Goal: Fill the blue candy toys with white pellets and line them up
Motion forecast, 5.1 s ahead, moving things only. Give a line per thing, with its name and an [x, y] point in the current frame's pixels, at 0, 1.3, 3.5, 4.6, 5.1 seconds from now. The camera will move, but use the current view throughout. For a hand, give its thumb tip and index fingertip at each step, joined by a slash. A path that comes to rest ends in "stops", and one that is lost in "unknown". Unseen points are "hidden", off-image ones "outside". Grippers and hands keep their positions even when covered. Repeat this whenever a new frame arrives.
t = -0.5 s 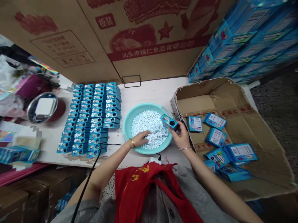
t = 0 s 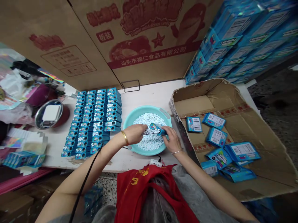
blue candy toy box: [157, 129] [165, 125] [111, 135] stops
blue candy toy box: [194, 125] [194, 125] [191, 119] [171, 139] [172, 129]
narrow metal scoop: [148, 131] [151, 136] [108, 131] [142, 118] [152, 134]
left hand: [140, 135]/[145, 133] [145, 142]/[148, 137] [109, 139]/[107, 135] [138, 125]/[141, 121] [150, 140]/[154, 135]
right hand: [164, 135]/[161, 128] [168, 131]/[170, 124] [184, 123]/[198, 113] [178, 141]/[177, 136] [173, 137]/[177, 129]

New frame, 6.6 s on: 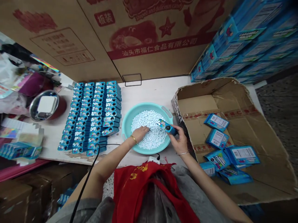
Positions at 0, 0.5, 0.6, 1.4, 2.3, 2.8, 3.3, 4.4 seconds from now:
blue candy toy box: [167, 127] [168, 128] [167, 128] [164, 130] [168, 128] [161, 129] [167, 126] [165, 128]
narrow metal scoop: [149, 129] [151, 133] [150, 133] [149, 125] [150, 133] [154, 129] [150, 131] [143, 124]
left hand: [144, 132]/[149, 131] [145, 138]/[147, 134] [144, 138]/[147, 134] [141, 129]/[143, 128] [144, 138]/[146, 134] [146, 135]/[149, 135] [148, 134]/[150, 132] [137, 129]/[139, 126]
right hand: [169, 134]/[172, 127] [172, 134]/[172, 127] [171, 134]/[170, 127] [168, 136]/[167, 129] [171, 134]/[172, 126] [166, 136]/[164, 128] [169, 132]/[171, 125] [169, 134]/[169, 126]

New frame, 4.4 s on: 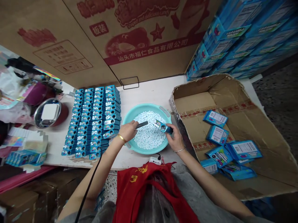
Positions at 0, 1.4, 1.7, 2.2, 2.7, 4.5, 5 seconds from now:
blue candy toy box: [163, 127] [152, 139] [155, 141] [127, 143] [110, 137] stops
blue candy toy box: [216, 118] [216, 118] [216, 118] [214, 117] [203, 113] [174, 151] [173, 148]
narrow metal scoop: [142, 125] [145, 135] [151, 135] [125, 137] [110, 136] [128, 128] [128, 121]
teal basin of white pellets: [147, 128] [147, 128] [147, 128] [147, 128] [147, 128] [151, 126] [151, 122]
left hand: [136, 130]/[138, 127] [143, 145]/[144, 130] [150, 144]/[148, 140] [121, 147]/[122, 141] [108, 143]/[108, 138] [135, 136]/[129, 139] [136, 129]/[129, 131]
right hand: [167, 133]/[167, 125] [156, 143]/[155, 135] [162, 145]/[162, 134] [208, 116]/[217, 111] [193, 119]/[207, 108] [175, 140]/[173, 141] [172, 137]/[167, 139]

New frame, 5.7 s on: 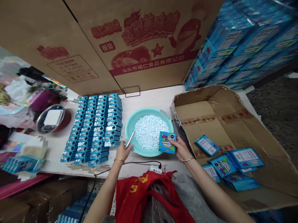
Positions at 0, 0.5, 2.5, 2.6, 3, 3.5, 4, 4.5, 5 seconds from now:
blue candy toy box: [168, 142] [168, 140] hidden [160, 119] [156, 130] [159, 132] [162, 124] [161, 127] [157, 129]
narrow metal scoop: [130, 139] [144, 128] hidden hidden [145, 133] [149, 128] [151, 135] [149, 132] [150, 127]
left hand: [133, 144]/[128, 143] [142, 134]/[145, 129] unknown

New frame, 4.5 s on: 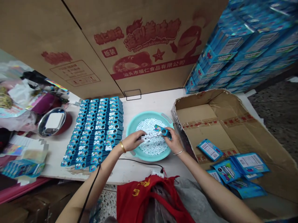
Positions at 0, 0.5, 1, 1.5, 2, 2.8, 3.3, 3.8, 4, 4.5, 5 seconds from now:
blue candy toy box: [162, 131] [160, 133] [164, 127] [166, 128] [159, 138] [157, 150] [116, 169] [111, 158] [112, 157] [112, 153] [112, 153]
blue candy toy box: [210, 151] [210, 151] [210, 151] [210, 151] [210, 151] [210, 151] [209, 151] [207, 138] [201, 135] [176, 145] [175, 135]
narrow metal scoop: [151, 136] [152, 131] [151, 133] [154, 142] [152, 135] [150, 134] [118, 151] [109, 150] [132, 142] [153, 134] [154, 141]
left hand: [144, 141]/[147, 137] [150, 135]/[150, 136] [146, 136]/[150, 135] [149, 147]/[152, 142] [146, 141]/[150, 136] [148, 148]/[148, 135] [117, 163]/[114, 157] [111, 157]/[106, 149] [127, 150]/[128, 144] [148, 138]/[155, 135] [147, 146]/[152, 141]
right hand: [164, 136]/[164, 129] [163, 138]/[160, 132] [165, 133]/[167, 127] [167, 133]/[169, 127] [162, 141]/[158, 135] [155, 147]/[156, 141] [200, 148]/[211, 142] [197, 143]/[209, 130] [202, 139]/[199, 127] [179, 145]/[177, 140] [174, 142]/[177, 133]

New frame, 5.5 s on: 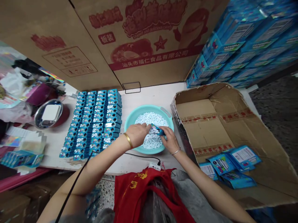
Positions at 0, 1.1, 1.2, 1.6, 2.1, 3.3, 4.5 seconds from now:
blue candy toy box: [157, 130] [165, 123] [166, 122] [157, 128] [160, 126] [157, 128] [161, 124]
narrow metal scoop: [151, 128] [153, 137] [152, 136] [150, 128] [143, 122] [151, 126] [151, 136]
left hand: [144, 134]/[150, 130] [150, 143]/[154, 138] [147, 141]/[150, 136] [143, 133]/[149, 129] [137, 127]/[141, 123] [144, 133]/[150, 129] [145, 141]/[148, 136]

